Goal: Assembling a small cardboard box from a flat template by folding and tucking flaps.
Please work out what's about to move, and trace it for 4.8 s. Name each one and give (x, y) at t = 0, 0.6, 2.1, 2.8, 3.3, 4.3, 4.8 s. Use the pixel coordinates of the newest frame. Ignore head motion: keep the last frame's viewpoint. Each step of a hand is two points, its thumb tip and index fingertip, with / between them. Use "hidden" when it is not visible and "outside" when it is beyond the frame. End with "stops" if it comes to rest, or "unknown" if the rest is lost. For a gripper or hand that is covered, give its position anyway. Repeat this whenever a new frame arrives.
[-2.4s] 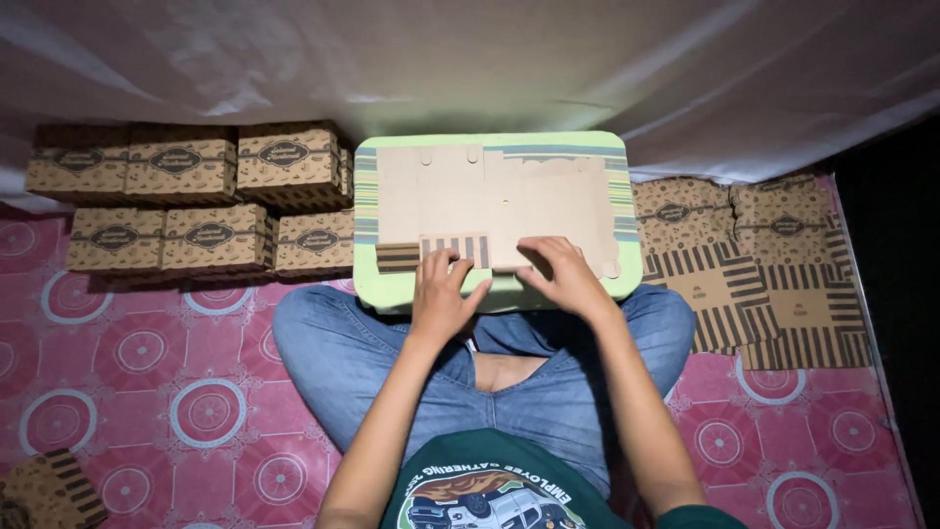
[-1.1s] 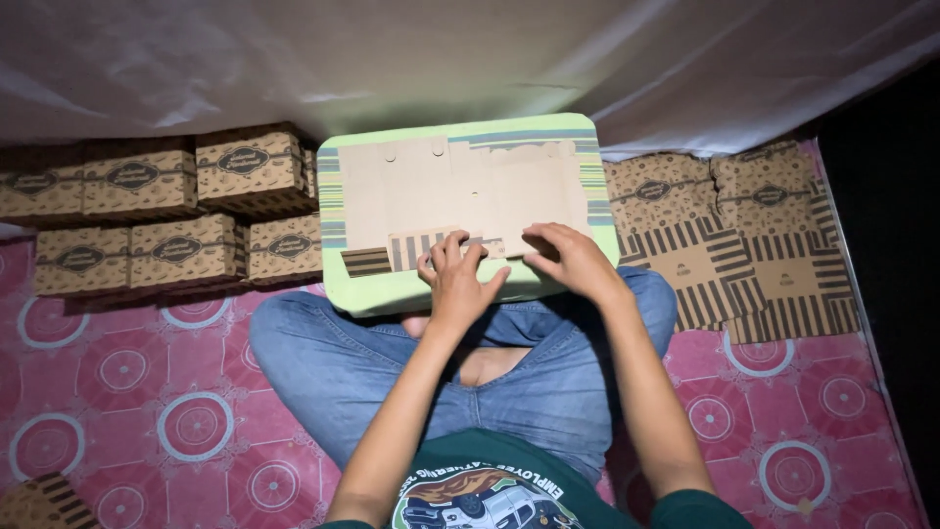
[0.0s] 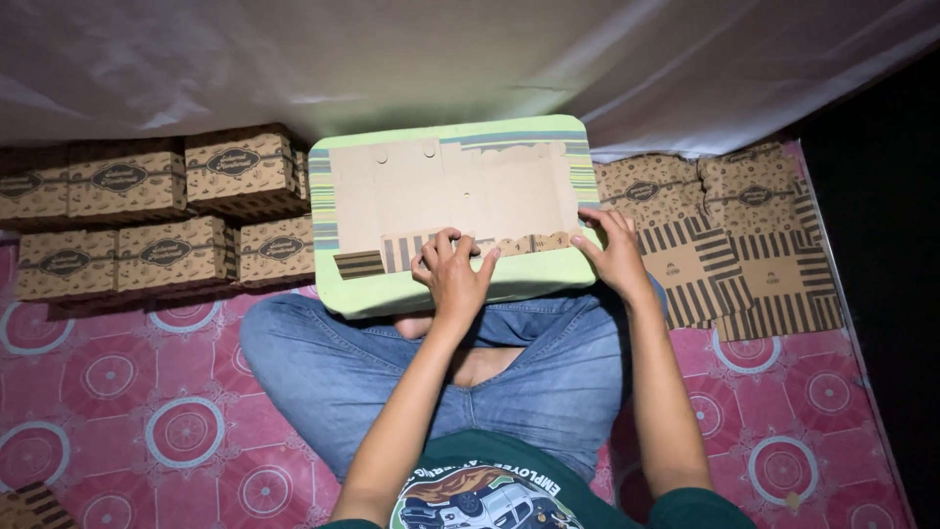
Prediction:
brown cardboard box template: (457, 198) (466, 192) (480, 227) (478, 228) (477, 224) (472, 219) (482, 215)
left hand: (498, 255)/(477, 256) (468, 307)/(458, 293) (370, 238)/(354, 196) (373, 294)/(381, 281) (384, 290)/(382, 272) (397, 281)/(403, 274) (455, 285)/(460, 262)
right hand: (570, 242)/(578, 211) (550, 167)/(567, 151) (544, 274)/(551, 262) (462, 314)/(451, 305) (437, 293)/(424, 270) (471, 279)/(462, 255) (466, 255)/(478, 214)

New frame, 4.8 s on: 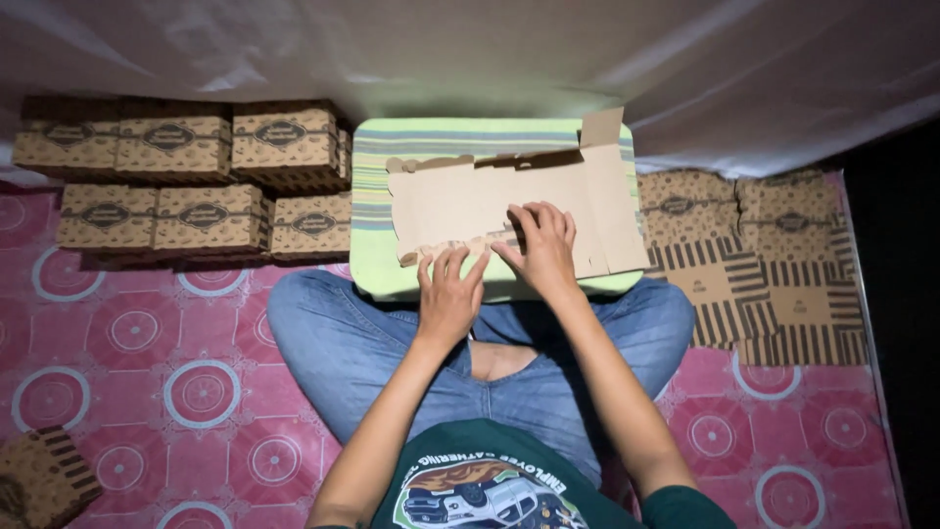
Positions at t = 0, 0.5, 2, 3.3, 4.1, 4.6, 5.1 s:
brown cardboard box template: (514, 210) (512, 205) (503, 197) (476, 197) (477, 206) (512, 219) (505, 217)
left hand: (481, 278)/(488, 256) (480, 278)/(486, 254) (500, 275)/(496, 244) (459, 252)/(443, 212) (476, 292)/(444, 263) (486, 281)/(451, 238) (465, 314)/(462, 293)
right hand: (494, 249)/(510, 209) (535, 247)/(547, 209) (594, 232)/(616, 203) (550, 254)/(593, 220) (571, 274)/(584, 262) (501, 346)/(497, 333) (573, 281)/(597, 264)

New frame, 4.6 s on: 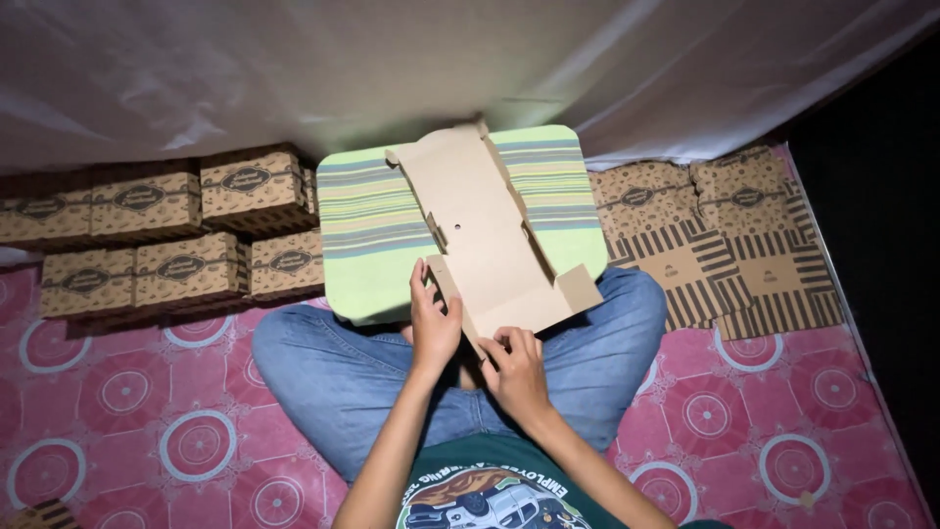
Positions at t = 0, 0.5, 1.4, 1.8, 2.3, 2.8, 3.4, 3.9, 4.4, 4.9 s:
brown cardboard box template: (479, 235) (471, 234) (460, 236) (462, 218) stops
left hand: (460, 297)/(421, 259) (445, 332)/(440, 312) (440, 337)/(439, 324) (421, 287)/(393, 279) (432, 290)/(404, 285) (415, 291)/(415, 282) (423, 301)/(412, 282) stops
right hand: (483, 359)/(478, 346) (543, 288)/(563, 269) (520, 320)/(520, 316) (532, 272)/(541, 270) (443, 322)/(449, 308) (433, 322)/(438, 303) (428, 321)/(429, 294) (429, 322)/(427, 296) stops

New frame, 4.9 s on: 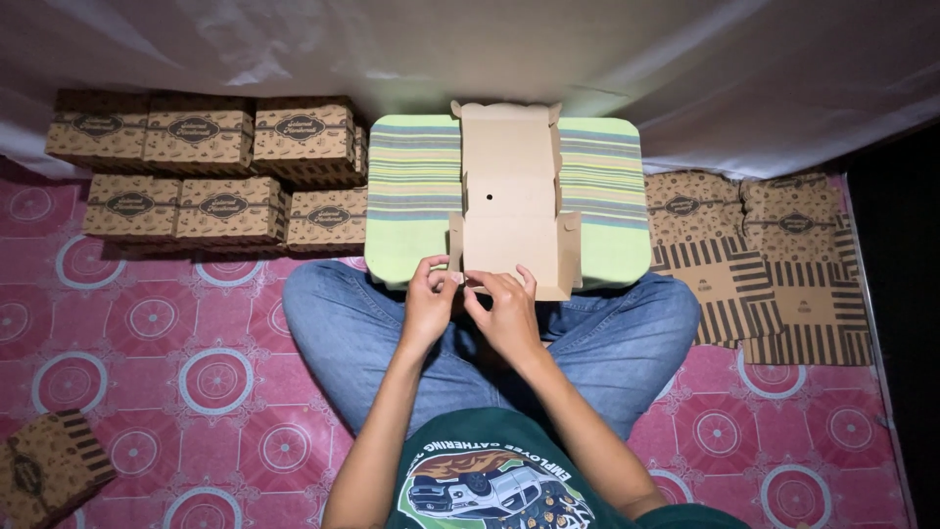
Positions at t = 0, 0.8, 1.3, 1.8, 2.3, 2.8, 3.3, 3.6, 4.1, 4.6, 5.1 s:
brown cardboard box template: (511, 201) (517, 202) (516, 202) (516, 201) (513, 201) (516, 200) (514, 199) (513, 198) (492, 199) stops
left hand: (457, 278)/(452, 259) (456, 274)/(454, 266) (456, 274)/(449, 258) (458, 272)/(450, 260) (460, 274)/(452, 262) (462, 272)/(455, 265) (471, 284)/(459, 266) (473, 280)/(467, 267) (450, 262)/(435, 246) (525, 283)/(521, 269) (528, 290)/(532, 273)
right hand: (468, 293)/(466, 276) (468, 293)/(468, 274) (467, 292)/(470, 270) (464, 287)/(467, 276) (467, 285)/(467, 283) (478, 285)/(479, 274) (475, 274)/(471, 268) (477, 277)/(473, 268) (542, 277)/(552, 261) (535, 281)/(546, 268) (532, 277)/(546, 268)

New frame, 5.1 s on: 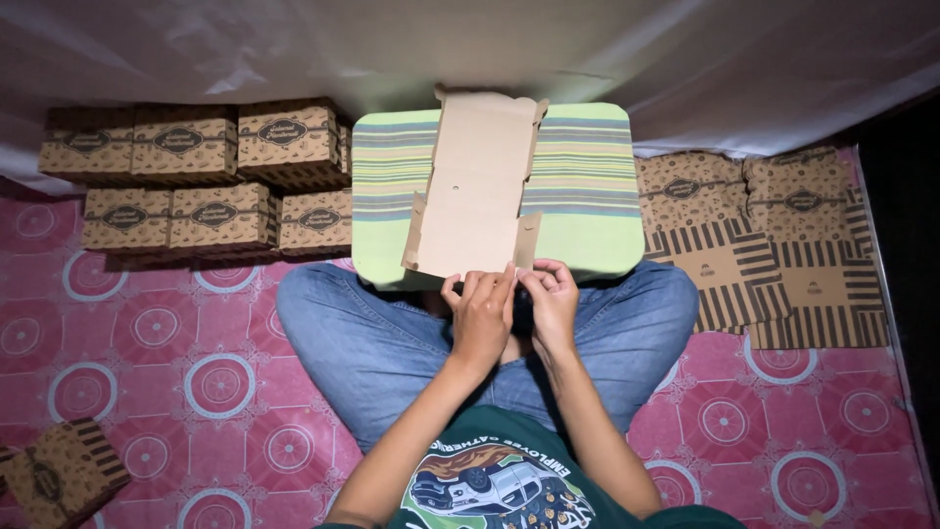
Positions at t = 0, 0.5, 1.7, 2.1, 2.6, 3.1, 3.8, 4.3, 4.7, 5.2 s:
brown cardboard box template: (476, 191) (478, 189) (485, 193) (489, 193) (487, 198) (488, 208) stops
left hand: (513, 284)/(516, 266) (512, 293)/(519, 265) (466, 231)/(440, 176) (464, 226)/(453, 189) (457, 224)/(448, 171) (451, 214)/(453, 192) (506, 207)/(510, 208) (447, 205)/(443, 204) (436, 240)/(443, 200) (431, 234)/(412, 188)
right hand: (520, 271)/(534, 260) (528, 271)/(534, 263) (525, 224)/(531, 177) (525, 227)/(530, 171) (525, 217)/(542, 168) (541, 212)/(532, 190) (534, 209)/(533, 201) (532, 209)/(533, 202) (526, 202)/(529, 199) (450, 224)/(450, 217)

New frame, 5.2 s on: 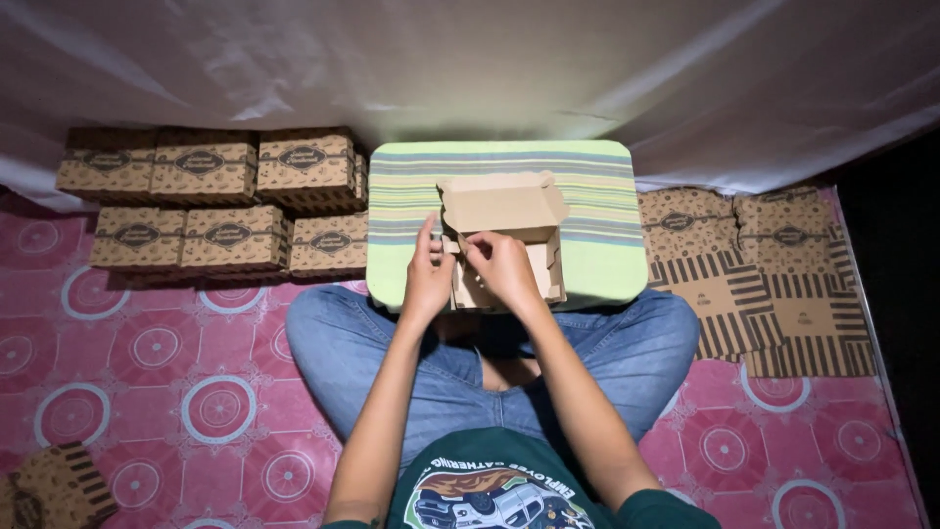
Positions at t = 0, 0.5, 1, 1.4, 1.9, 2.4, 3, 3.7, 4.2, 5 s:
left hand: (449, 260)/(432, 217) (454, 255)/(439, 222) (454, 255)/(442, 224) (456, 255)/(446, 229) (455, 250)/(446, 236) (459, 254)/(452, 240) (514, 241)/(481, 224) (543, 255)/(546, 244) (544, 259)/(547, 245) (533, 261)/(539, 250)
right hand: (467, 251)/(466, 245) (472, 255)/(468, 249) (473, 256)/(469, 250) (473, 254)/(469, 248) (463, 258)/(464, 246) (470, 253)/(466, 250) (548, 263)/(561, 251) (555, 246)/(552, 246) stops

